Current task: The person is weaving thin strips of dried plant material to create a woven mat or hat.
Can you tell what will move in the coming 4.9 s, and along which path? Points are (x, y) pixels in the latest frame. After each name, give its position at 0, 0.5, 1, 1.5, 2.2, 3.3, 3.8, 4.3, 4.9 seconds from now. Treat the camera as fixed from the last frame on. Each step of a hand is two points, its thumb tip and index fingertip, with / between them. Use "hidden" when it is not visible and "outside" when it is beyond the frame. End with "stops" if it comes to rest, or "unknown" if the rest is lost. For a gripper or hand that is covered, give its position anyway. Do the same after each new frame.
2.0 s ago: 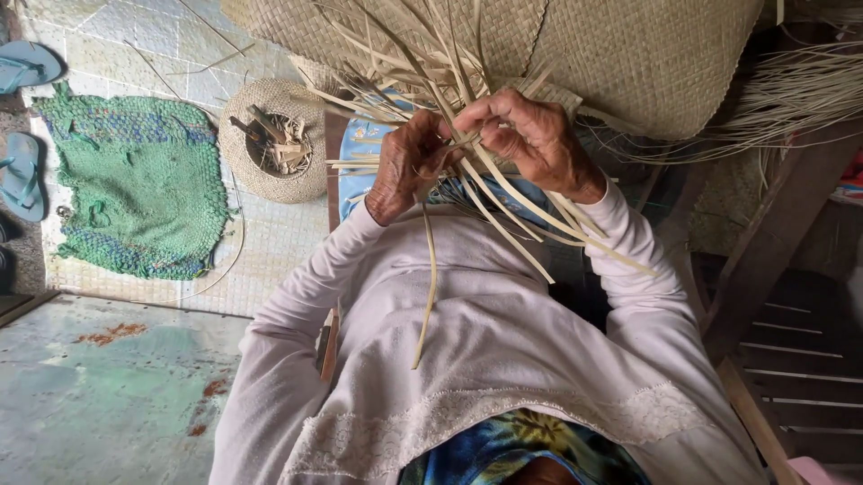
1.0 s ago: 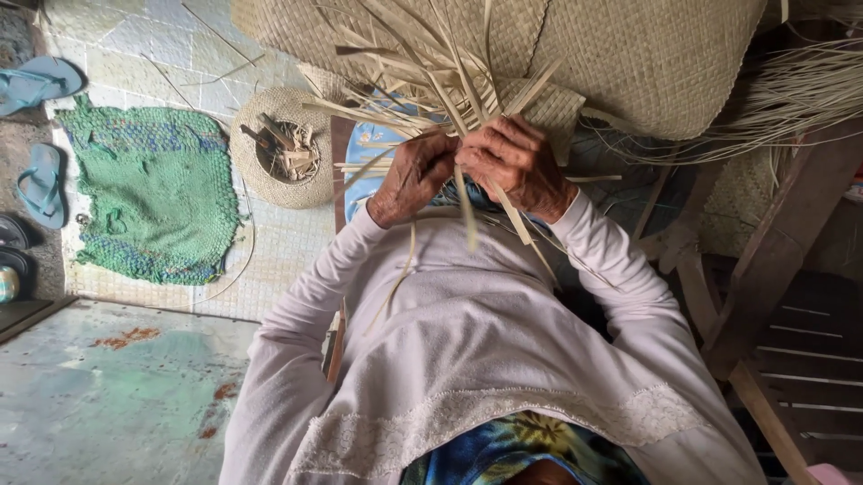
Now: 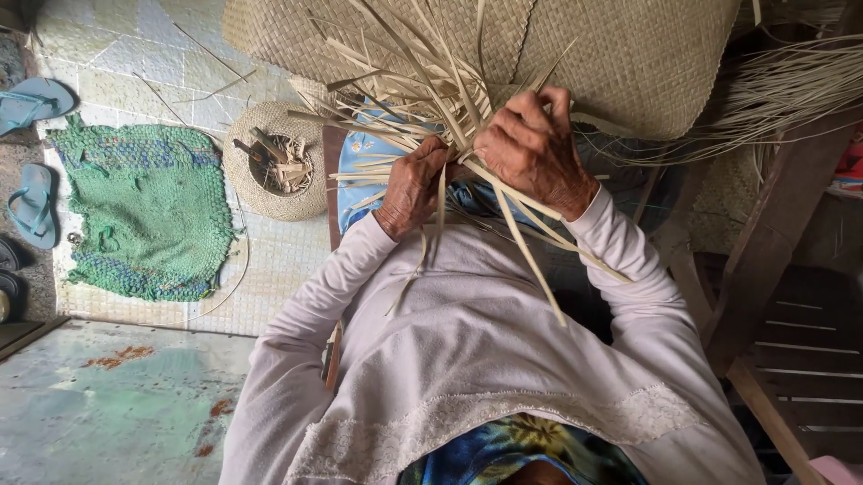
partly woven straw piece with loose strips: (461, 124) (474, 127) (466, 123) (463, 122) (481, 127) (471, 125) (471, 126) (474, 124) (472, 119)
left hand: (463, 166)/(460, 161) (463, 154)/(450, 173) (463, 160)/(446, 176) (468, 159)/(464, 161) (466, 160)/(454, 178) (465, 146)/(459, 156) (472, 147)/(455, 162) (468, 147)/(454, 165) (476, 133)/(474, 156)
right hand: (474, 136)/(491, 138) (561, 67)/(574, 84) (455, 143)/(467, 135) (464, 153)/(457, 132) (470, 182)/(477, 182) (470, 132)/(475, 137) (477, 129)/(486, 126) (484, 148)/(490, 152) (497, 140)/(486, 129)

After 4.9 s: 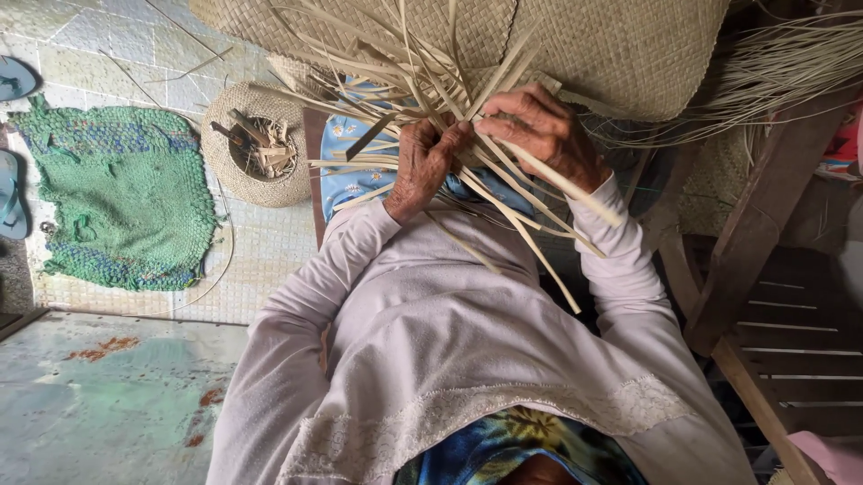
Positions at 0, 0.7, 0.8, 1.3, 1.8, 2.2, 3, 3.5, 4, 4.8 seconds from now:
partly woven straw piece with loose strips: (461, 105) (616, 6) outside outside outside outside outside outside outside outside
left hand: (466, 120)/(463, 144) outside/(589, 5) outside/(507, 13) outside outside outside outside/(478, 7) outside/(475, 18) outside outside
right hand: (488, 128)/(476, 116) (645, 86)/(657, 29) (576, 30)/(566, 2) outside outside outside (521, 16)/(514, 24) outside outside outside

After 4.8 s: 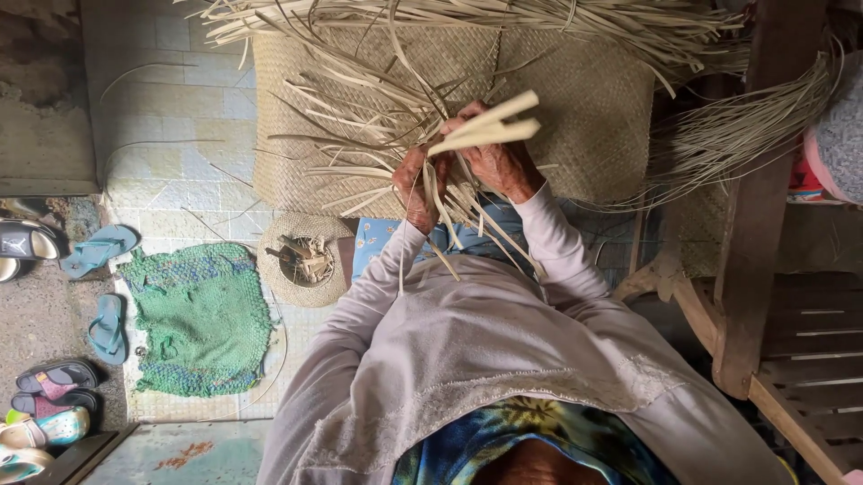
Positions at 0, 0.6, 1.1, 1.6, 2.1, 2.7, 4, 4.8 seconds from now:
partly woven straw piece with loose strips: (431, 124) (430, 121) (429, 123) (439, 143) (445, 148) (430, 138) (430, 128) (427, 135)
left hand: (445, 153)/(437, 148) (442, 151)/(429, 160) (455, 147)/(446, 151) (464, 186)/(463, 168) (468, 197)/(470, 181) (447, 168)/(441, 155) (455, 167)/(444, 160) (450, 157)/(445, 171)
right hand: (448, 142)/(448, 134) (444, 149)/(440, 127) (447, 143)/(437, 126) (466, 162)/(454, 156) (472, 172)/(470, 167) (449, 157)/(443, 141) (447, 162)/(443, 159) (454, 172)/(455, 159)

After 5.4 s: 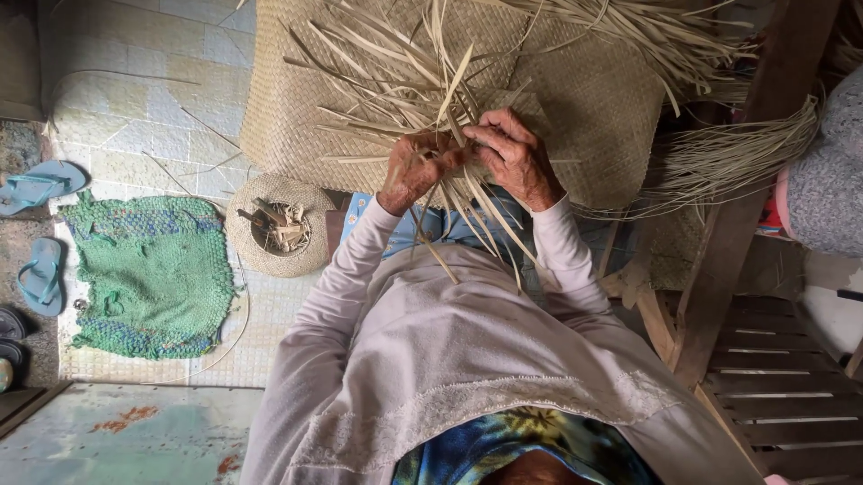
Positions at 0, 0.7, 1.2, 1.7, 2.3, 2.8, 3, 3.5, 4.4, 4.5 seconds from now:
left hand: (457, 158)/(459, 154) (433, 165)/(437, 162) (440, 168)/(445, 171) (440, 163)/(445, 172) (442, 163)/(443, 173) (441, 164)/(443, 172) (441, 168)/(443, 176) (440, 173)/(443, 176) (441, 163)/(441, 173) (440, 161)/(441, 172)
right hand: (475, 143)/(464, 130) (469, 142)/(463, 142) (453, 148)/(454, 148) (448, 154)/(447, 146) (442, 164)/(446, 151) (441, 158)/(452, 151) (442, 157)/(453, 153) (445, 159)/(453, 158) (452, 153)/(458, 150) (445, 145)/(457, 149)

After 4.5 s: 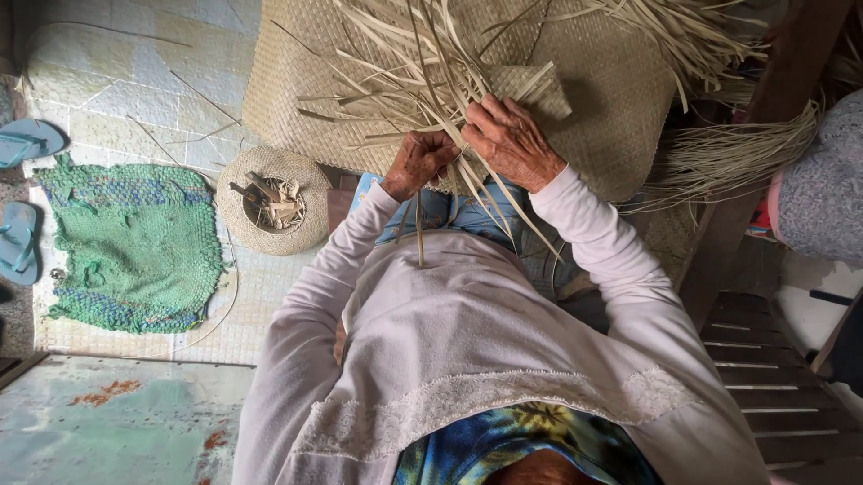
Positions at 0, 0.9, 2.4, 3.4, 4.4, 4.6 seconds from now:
left hand: (457, 150)/(457, 160) (456, 154)/(459, 159) (459, 137)/(459, 149) (468, 130)/(466, 139) (474, 131)/(475, 133) (472, 131)/(476, 129)
right hand: (465, 134)/(478, 139) (483, 144)/(478, 145) (479, 144)/(468, 136) (480, 138)/(481, 143) (479, 104)/(482, 113) (490, 110)/(492, 112)

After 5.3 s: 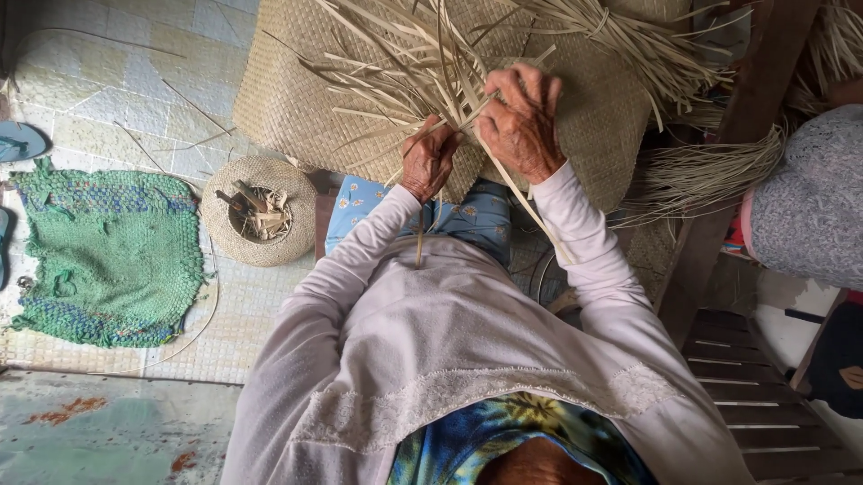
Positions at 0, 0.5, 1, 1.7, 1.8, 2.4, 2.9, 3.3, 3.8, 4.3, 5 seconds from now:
partly woven straw piece with loose strips: (461, 94) (460, 95) (470, 79) (469, 92) (471, 95) (469, 90) (470, 89) (469, 87) (465, 80) stops
left hand: (459, 132)/(458, 144) (462, 131)/(457, 142) (462, 136)/(454, 143) (452, 135)/(452, 131) (450, 136)/(452, 130) (451, 138)/(454, 133) (450, 128)/(451, 134) (456, 124)/(452, 135) (459, 115)/(463, 132) (456, 112)/(453, 127) (463, 119)/(455, 132)
right hand: (493, 111)/(501, 120) (483, 105)/(483, 94) (457, 127)/(458, 120) (462, 137)/(462, 142) (468, 145)/(468, 150) (460, 140)/(459, 146) (465, 139)/(464, 143) (463, 137)/(462, 140) (482, 107)/(478, 96) (460, 114)/(464, 122) (462, 93)/(460, 101)

